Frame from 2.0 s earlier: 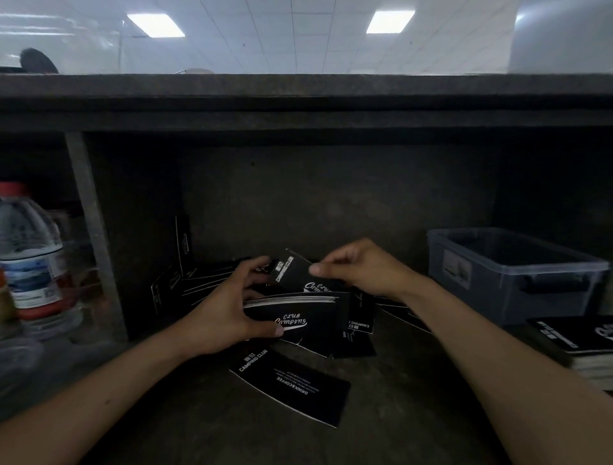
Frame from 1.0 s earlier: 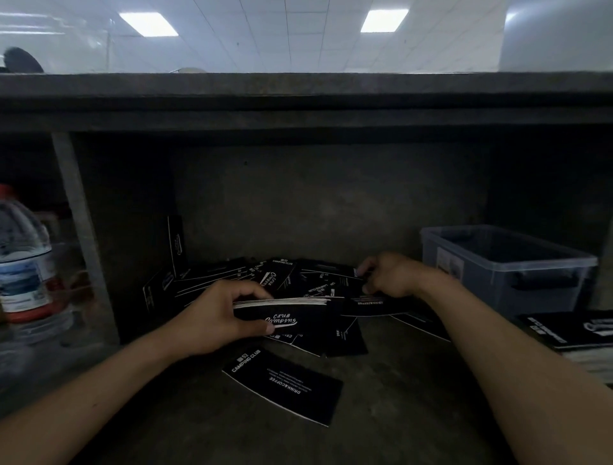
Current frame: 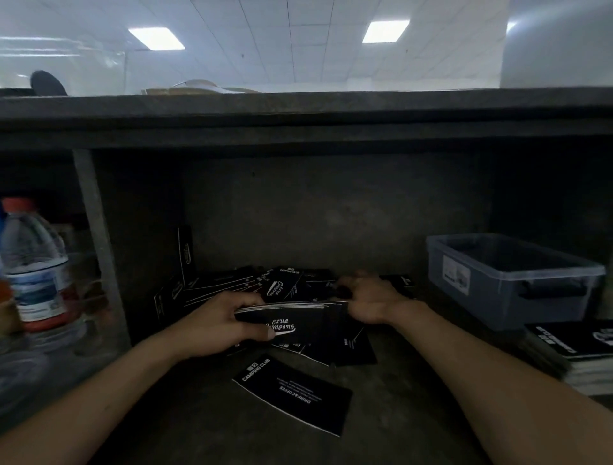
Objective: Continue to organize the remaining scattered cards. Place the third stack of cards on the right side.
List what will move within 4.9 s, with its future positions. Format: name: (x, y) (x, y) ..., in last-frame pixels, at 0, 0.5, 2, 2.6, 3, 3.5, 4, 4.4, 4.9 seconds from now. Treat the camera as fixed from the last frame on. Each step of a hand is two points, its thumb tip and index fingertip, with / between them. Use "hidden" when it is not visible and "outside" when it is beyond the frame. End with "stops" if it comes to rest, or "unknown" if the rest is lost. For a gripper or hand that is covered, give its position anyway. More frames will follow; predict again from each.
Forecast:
stack of black cards: (290, 323) (288, 324) (302, 325) (296, 321) (293, 318) (295, 315) (292, 318) (296, 317) (310, 301)
black card with white logo: hidden hidden (343, 290) (349, 260) (323, 271) hidden hidden hidden hidden
black card with white logo: hidden hidden hidden hidden hidden hidden (364, 251) (312, 293) hidden
left hand: (275, 332)/(277, 319) (274, 331)/(273, 321) (290, 344)/(294, 316) (282, 328)/(283, 307) (280, 327)/(277, 275) (282, 320)/(291, 294) (282, 333)/(279, 311) (285, 333)/(284, 290) (310, 308)/(307, 293)
right hand: (329, 297)/(334, 283) (337, 314)/(325, 291) (360, 306)/(350, 290) (361, 252)/(362, 231) (338, 269)/(331, 241) (351, 267)/(369, 268) (375, 225)/(369, 214) (335, 268)/(319, 279) (348, 307)/(338, 283)

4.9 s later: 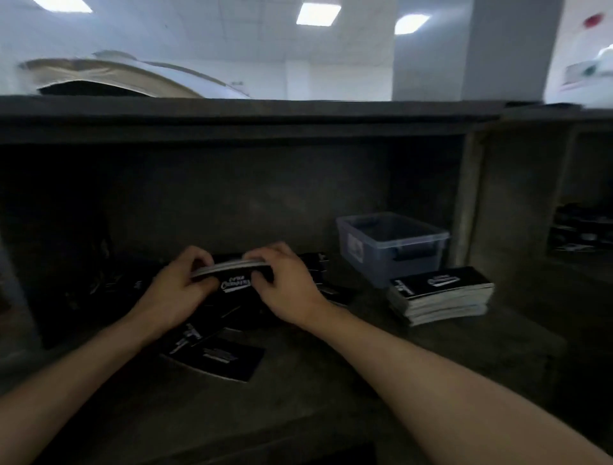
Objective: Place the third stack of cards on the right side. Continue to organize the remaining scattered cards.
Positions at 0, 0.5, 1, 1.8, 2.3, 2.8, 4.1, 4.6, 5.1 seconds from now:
stack of black cards: (233, 281) (422, 279) (435, 277) stops
stack of black cards: hidden hidden hidden hidden (209, 282) (195, 277) (178, 268) (194, 276) (193, 277)
left hand: (220, 285)/(216, 272) (415, 270)/(412, 262) (220, 286)/(209, 282) (205, 299)/(203, 279) (192, 277)/(198, 269) (176, 282)/(191, 262) (188, 273)/(191, 248) (171, 288)/(186, 261) (168, 284)/(186, 262)
right hand: (253, 280)/(245, 262) (445, 261)/(448, 259) (274, 288)/(273, 277) (248, 288)/(247, 278) (227, 263)/(222, 258) (245, 303)/(239, 286) (238, 270)/(236, 258) (250, 299)/(244, 283) (247, 264)/(237, 255)

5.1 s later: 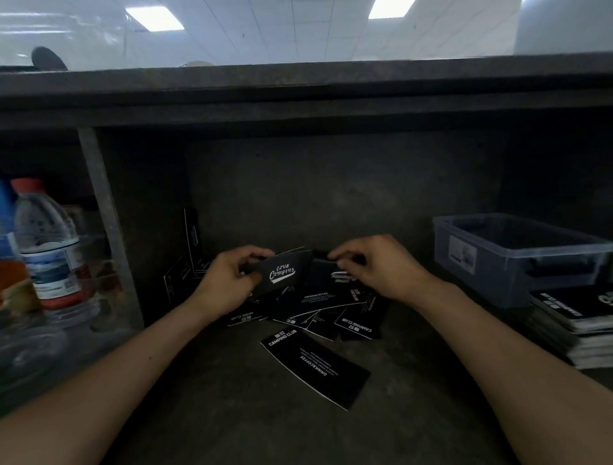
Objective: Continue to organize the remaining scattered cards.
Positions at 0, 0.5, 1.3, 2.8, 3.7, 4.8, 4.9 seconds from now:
black card with white logo: (335, 276) (314, 264) hidden hidden hidden hidden hidden
black card with white logo: hidden hidden hidden hidden (336, 273) (359, 239) (354, 242)
left hand: (255, 277)/(275, 256) (279, 282)/(283, 255) (259, 282)/(276, 256) (261, 274)/(272, 254) (266, 287)/(280, 265) (273, 288)/(285, 268) (273, 285)/(281, 260)
right hand: (339, 264)/(328, 252) (333, 263)/(335, 260) (317, 284)/(313, 270) (318, 269)/(313, 265) (331, 297)/(356, 277) (344, 262)/(351, 252) (342, 266)/(350, 253)

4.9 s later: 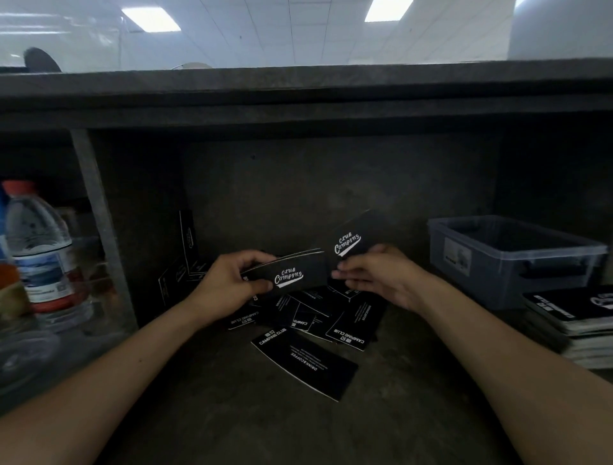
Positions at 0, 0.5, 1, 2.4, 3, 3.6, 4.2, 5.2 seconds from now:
stack of black cards: (285, 274) (279, 274) (282, 288) (275, 269) (279, 278) (285, 289) (292, 291) (300, 297)
black card with white logo: hidden (340, 275) (370, 239) hidden hidden hidden hidden hidden
black card with white logo: hidden hidden hidden hidden (347, 282) (353, 258) hidden hidden
left hand: (268, 288)/(276, 263) (260, 279)/(273, 264) (269, 290)/(275, 280) (262, 271)/(271, 253) (267, 284)/(273, 264) (271, 297)/(275, 256) (276, 292)/(289, 271) (287, 299)/(295, 285)
right hand: (338, 268)/(346, 255) (348, 268)/(350, 262) (360, 258)/(366, 244) (357, 269)/(337, 263) (332, 293)/(348, 267) (374, 235)/(376, 221) (340, 269)/(340, 265) (347, 282)/(334, 268)

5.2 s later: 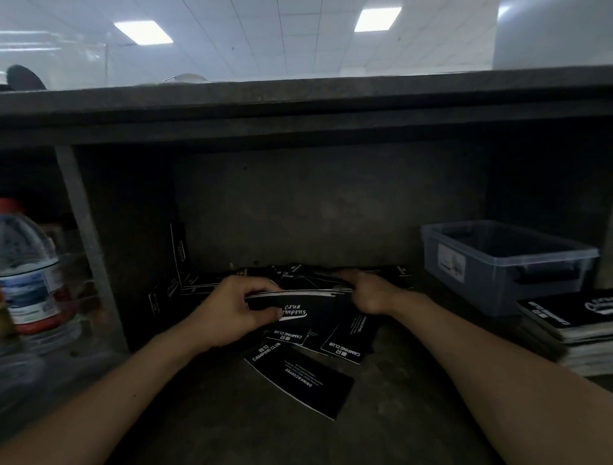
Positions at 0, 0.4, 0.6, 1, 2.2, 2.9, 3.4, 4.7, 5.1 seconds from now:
black card with white logo: hidden hidden hidden hidden hidden (336, 278) (345, 242) hidden hidden
left hand: (280, 312)/(288, 297) (283, 313)/(289, 293) (280, 318)/(279, 294) (281, 322)/(286, 288) (283, 328)/(287, 275) (288, 321)/(291, 302) (287, 316)/(288, 303) (286, 321)/(293, 279) (285, 323)/(286, 300)
right hand: (342, 292)/(329, 277) (363, 273)/(358, 278) (353, 260)/(345, 263) (348, 296)/(344, 282) (332, 272)/(331, 270) (351, 280)/(356, 284) (349, 252)/(349, 241) (352, 287)/(342, 283) (345, 295)/(344, 283)

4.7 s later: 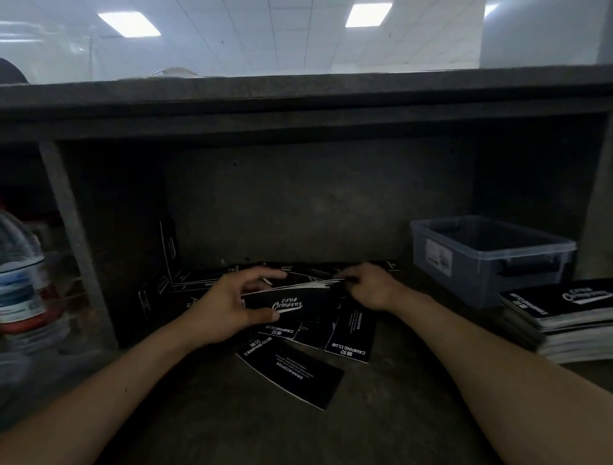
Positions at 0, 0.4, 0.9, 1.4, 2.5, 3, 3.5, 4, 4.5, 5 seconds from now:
black card with white logo: hidden hidden (354, 243) (303, 280) hidden hidden hidden hidden hidden hidden
left hand: (277, 316)/(284, 275) (277, 318)/(278, 295) (283, 310)/(280, 299) (282, 315)/(262, 273) (282, 318)/(280, 293) (282, 321)/(283, 285) (280, 321)/(281, 296) (281, 317)/(280, 302) (276, 313)/(270, 276) (279, 320)/(278, 284)
right hand: (343, 282)/(333, 278) (336, 290)/(335, 278) (355, 246)/(357, 204) (333, 266)/(325, 270) (353, 247)/(359, 232) (333, 250)/(321, 271) (345, 299)/(343, 278) (357, 244)/(356, 237) (345, 277)/(359, 272) (347, 264)/(350, 248)

